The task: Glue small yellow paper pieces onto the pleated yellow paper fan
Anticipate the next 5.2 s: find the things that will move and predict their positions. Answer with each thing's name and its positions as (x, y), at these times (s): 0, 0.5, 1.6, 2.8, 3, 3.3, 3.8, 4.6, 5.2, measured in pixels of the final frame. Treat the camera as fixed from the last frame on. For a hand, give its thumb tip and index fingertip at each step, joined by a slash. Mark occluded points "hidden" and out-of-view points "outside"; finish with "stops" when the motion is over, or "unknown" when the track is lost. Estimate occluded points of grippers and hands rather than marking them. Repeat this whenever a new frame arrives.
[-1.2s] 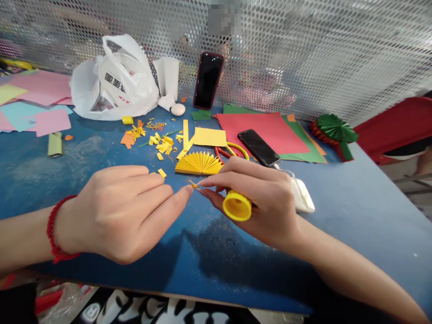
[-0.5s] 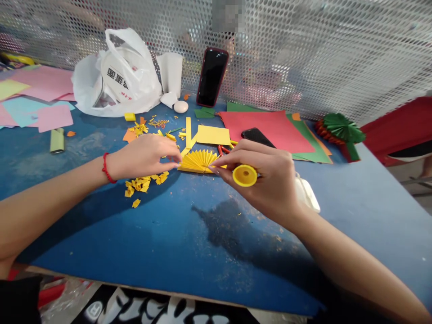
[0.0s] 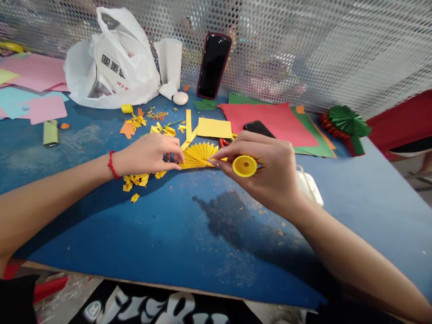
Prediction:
pleated yellow paper fan: (199, 157) (196, 163) (192, 166) (193, 165) (193, 165) (194, 163) (191, 168) (185, 177) (194, 168)
yellow glue stick: (244, 166) (221, 173) (207, 178) (207, 177) (210, 178) (204, 180) (191, 183) (202, 174) (215, 183)
small thin yellow paper strip: (205, 160) (195, 172) hidden (191, 178) (192, 178) hidden hidden hidden hidden
left hand: (181, 165)/(180, 165) (187, 179)/(184, 175) (184, 184)/(184, 177) (185, 180)/(183, 180) (186, 180)/(182, 179) (183, 181)/(183, 183) (166, 159)/(169, 159) (170, 164)/(176, 160) (179, 175)/(188, 179)
right hand: (219, 159)/(214, 164) (209, 171)/(202, 174) (205, 174)/(195, 181) (205, 174)/(194, 177) (203, 179)/(193, 176) (200, 177)/(193, 176) (194, 174)/(191, 179) (195, 174)/(190, 175) (206, 178)/(196, 174)

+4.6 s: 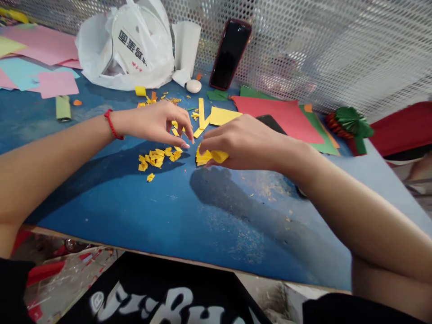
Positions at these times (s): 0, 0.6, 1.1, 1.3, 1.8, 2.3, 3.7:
pleated yellow paper fan: (205, 157) (211, 150) (213, 149) (213, 149) (213, 149) (213, 151) (216, 146)
yellow glue stick: (219, 157) (230, 168) (225, 171) (224, 170) (225, 170) (227, 172) (229, 175)
left hand: (188, 145)/(193, 142) (196, 156)/(204, 162) (198, 156)/(199, 159) (198, 155)/(197, 158) (197, 153)/(200, 160) (198, 156)/(198, 159) (156, 176)/(157, 173)
right hand: (212, 156)/(206, 158) (221, 162)/(211, 158) (221, 166)/(209, 161) (221, 165)/(211, 163) (224, 166)/(214, 165) (223, 168)/(214, 167) (220, 165)/(220, 167)

